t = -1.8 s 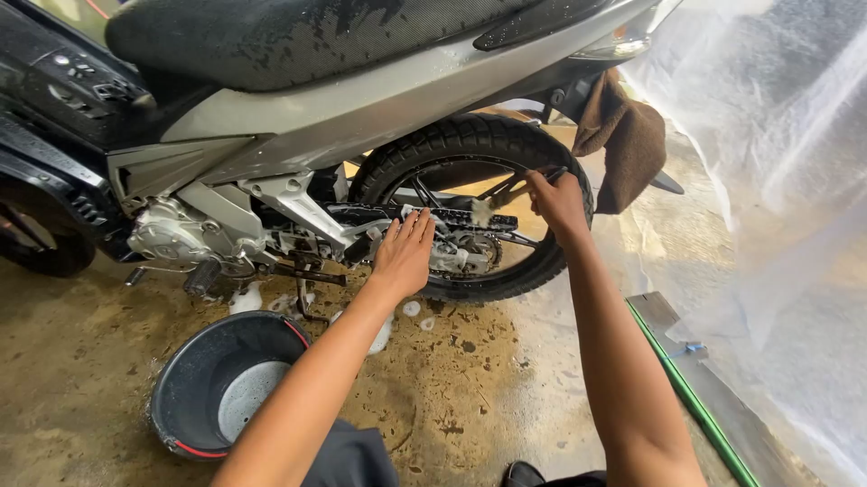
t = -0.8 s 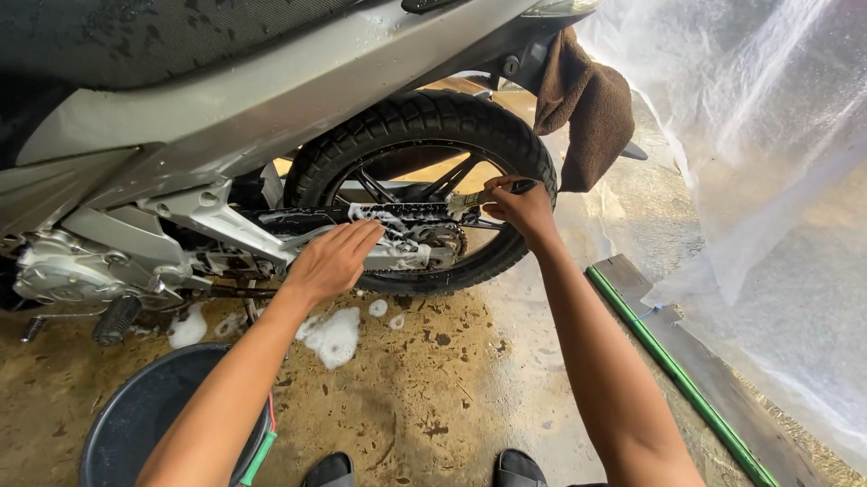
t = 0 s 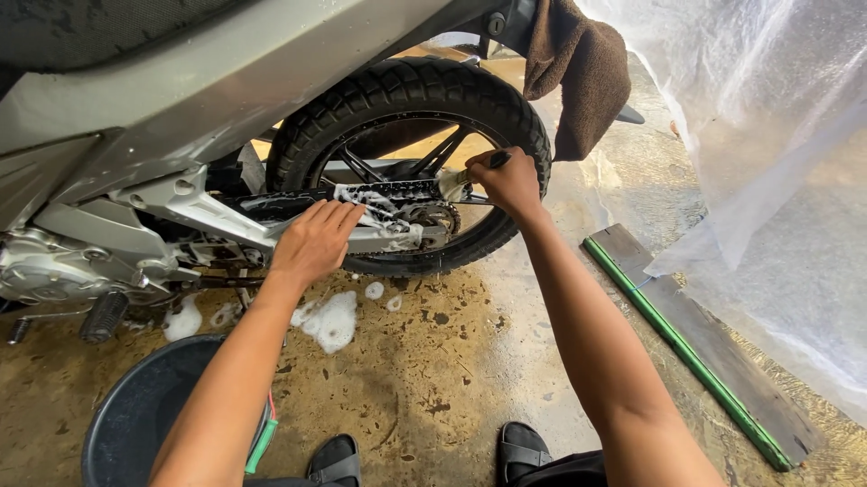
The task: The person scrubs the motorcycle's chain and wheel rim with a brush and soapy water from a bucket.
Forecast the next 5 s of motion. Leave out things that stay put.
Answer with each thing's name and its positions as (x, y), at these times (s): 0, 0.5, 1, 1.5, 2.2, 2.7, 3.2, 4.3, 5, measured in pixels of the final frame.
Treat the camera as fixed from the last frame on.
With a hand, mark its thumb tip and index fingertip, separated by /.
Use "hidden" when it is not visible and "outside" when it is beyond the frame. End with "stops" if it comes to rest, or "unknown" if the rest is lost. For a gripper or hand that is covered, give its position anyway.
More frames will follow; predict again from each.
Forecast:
small paintbrush with black handle and pale bristles: (471, 173) (474, 178) (482, 171) (477, 173) (474, 176) (475, 175) (472, 174) (457, 179) (444, 185)
left hand: (341, 233)/(357, 203) (332, 232)/(350, 201) (335, 240)/(334, 231) stops
right hand: (472, 167)/(469, 165) (473, 173)/(473, 170) (481, 169)/(483, 170) (476, 170)/(477, 170) (473, 169)/(473, 176) (473, 169)/(476, 171) (469, 169)/(471, 171) (455, 174)/(458, 177) (443, 181)/(439, 183)

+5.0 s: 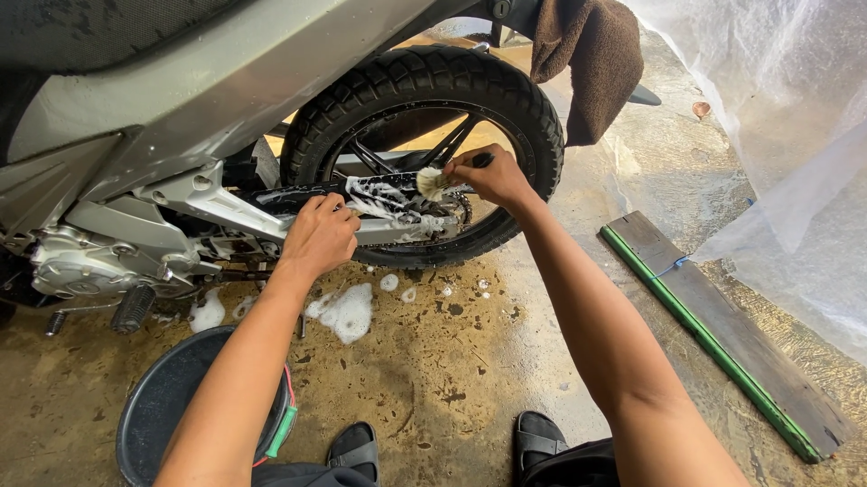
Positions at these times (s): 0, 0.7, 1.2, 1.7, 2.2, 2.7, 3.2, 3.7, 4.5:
small paintbrush with black handle and pale bristles: (452, 173) (454, 169) (448, 171) (449, 173) (442, 169) (434, 227) (442, 233) (445, 238) (429, 237)
left hand: (347, 232)/(345, 227) (346, 232)/(344, 229) (347, 232)/(345, 228) (345, 232)/(359, 195) (338, 235)/(354, 187) (335, 234)/(349, 189) (330, 235)/(346, 192) stops
right hand: (452, 169)/(448, 171) (453, 169)/(448, 171) (448, 167)/(442, 170) (451, 174)/(445, 175) (441, 150)/(444, 166) (442, 228)/(435, 222) (440, 242)/(435, 230) (444, 248)/(441, 235) (429, 252)/(423, 242)

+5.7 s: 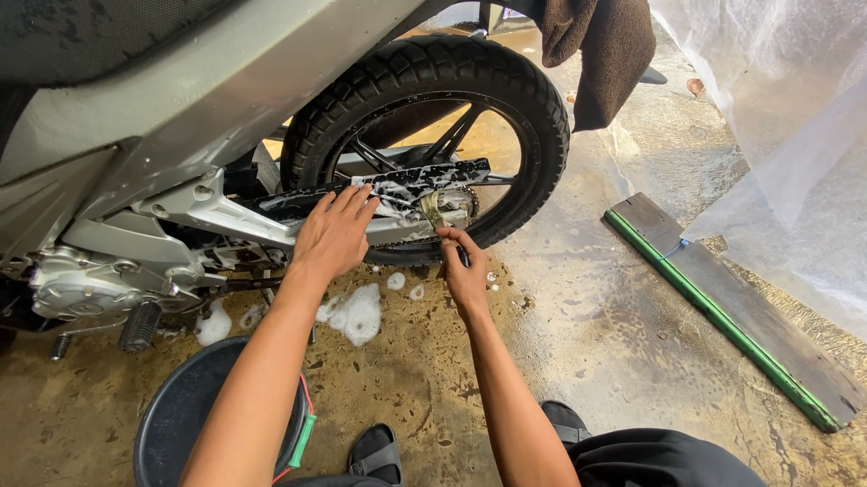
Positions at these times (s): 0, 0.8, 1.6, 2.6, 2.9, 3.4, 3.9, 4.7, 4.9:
small paintbrush with black handle and pale bristles: (443, 230) (445, 228) (446, 225) (464, 225) (468, 227) (462, 227) (469, 227) (468, 226) (460, 230)
left hand: (356, 233)/(370, 195) (357, 235)/(372, 198) (356, 233)/(371, 198) (354, 232)/(370, 201) (352, 236)/(367, 204) (352, 236)/(365, 208) stops
right hand: (449, 240)/(441, 232) (446, 242)/(437, 234) (456, 235)/(449, 226) (460, 241)/(454, 233) (466, 238)/(461, 230) (464, 240)/(458, 231) (470, 237)/(464, 228) (466, 236)/(460, 228) (458, 240)/(451, 232)

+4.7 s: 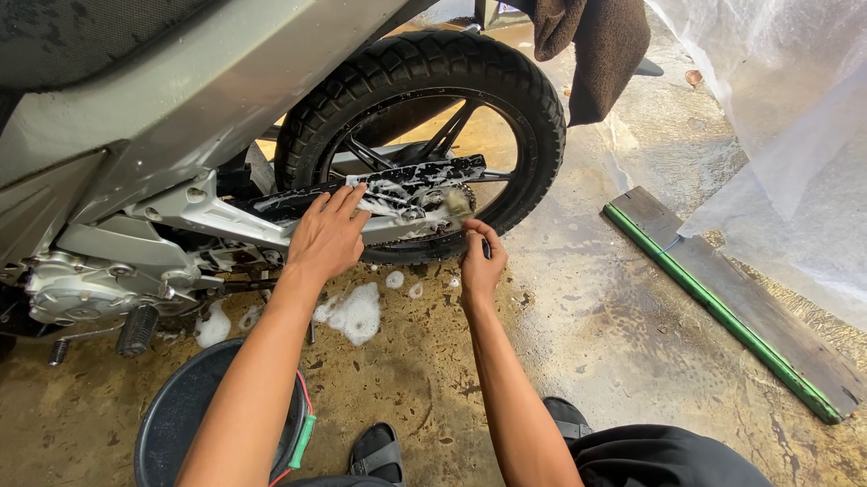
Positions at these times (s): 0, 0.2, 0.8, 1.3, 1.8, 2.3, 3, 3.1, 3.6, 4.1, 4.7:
small paintbrush with black handle and pale bristles: (467, 222) (459, 226) (445, 224) (440, 227) (455, 226) (457, 226) (471, 226) (462, 224) (456, 224) (455, 223) (440, 224)
right hand: (466, 232)/(459, 224) (457, 236)/(450, 228) (448, 235)/(440, 226) (448, 238)/(441, 229) (461, 239)/(454, 227) (459, 242)/(453, 232) (473, 236)/(467, 225) (458, 239)/(452, 229) (454, 238)/(447, 229) (463, 231)/(457, 223) (445, 236)/(436, 227)

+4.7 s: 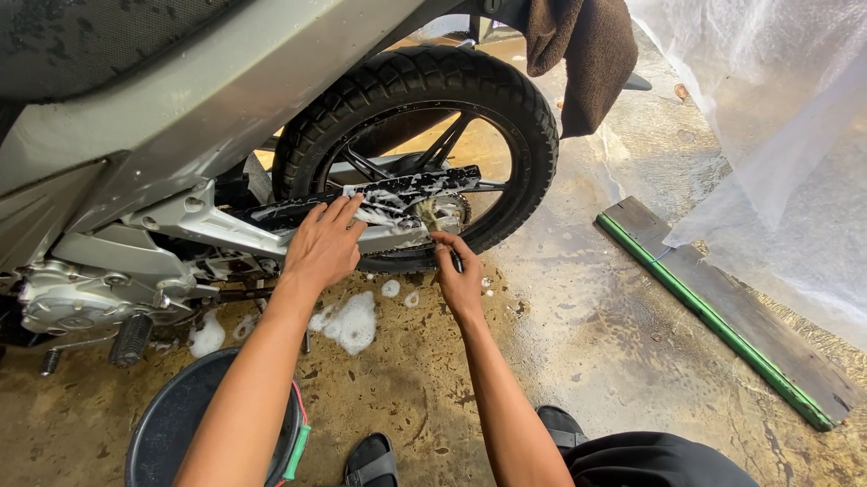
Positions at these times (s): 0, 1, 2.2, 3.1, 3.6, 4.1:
small paintbrush with black handle and pale bristles: (438, 234) (433, 235) (246, 261) (279, 421) (217, 395) (243, 344)
left hand: (349, 246)/(357, 222) (348, 245)/(357, 220) (131, 326)/(109, 297) (127, 429)/(126, 383) (126, 416)/(122, 375) (229, 371)/(214, 329)
right hand: (442, 246)/(434, 237) (436, 242)/(427, 234) (253, 268)/(248, 264) (276, 419)/(282, 412) (219, 402)/(217, 400) (244, 355)/(243, 353)

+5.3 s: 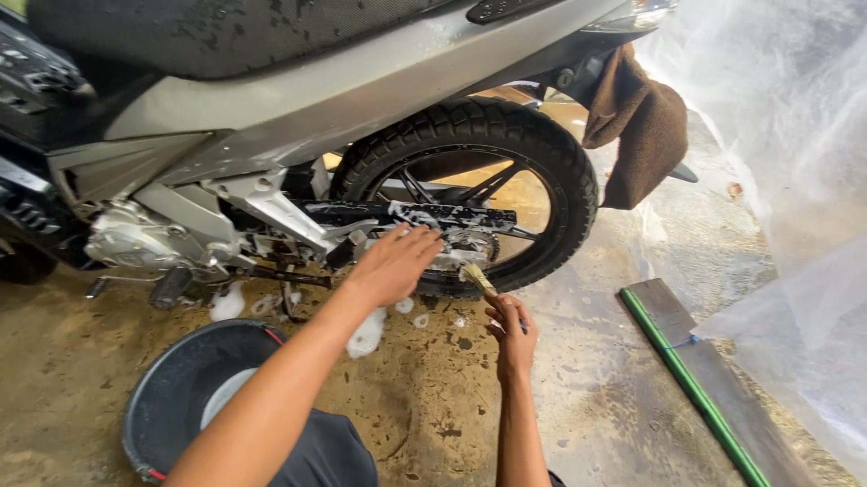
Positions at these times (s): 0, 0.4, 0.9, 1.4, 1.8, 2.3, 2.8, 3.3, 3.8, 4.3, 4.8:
small paintbrush with black handle and pale bristles: (492, 292) (491, 285) (487, 281) (476, 288) (471, 295) (453, 291) (463, 290) (470, 291) (464, 286) (452, 288) (443, 295)
left hand: (412, 261)/(440, 236) (391, 264)/(407, 230) (388, 260)/(405, 226) (370, 263)/(394, 218) (393, 260)/(418, 220) (364, 275)/(397, 229) (353, 269)/(379, 232) (360, 266)/(377, 231) (356, 273)/(376, 238) (356, 267)/(371, 248) (357, 267)/(367, 253)
right hand: (509, 298)/(500, 296) (497, 285)/(489, 285) (490, 277)/(485, 281) (480, 287)/(475, 281) (474, 301)/(471, 290) (452, 296)/(451, 285) (468, 295)/(462, 287) (469, 296)/(464, 290) (463, 295)/(456, 287) (458, 296)/(453, 287) (445, 305)/(441, 295)

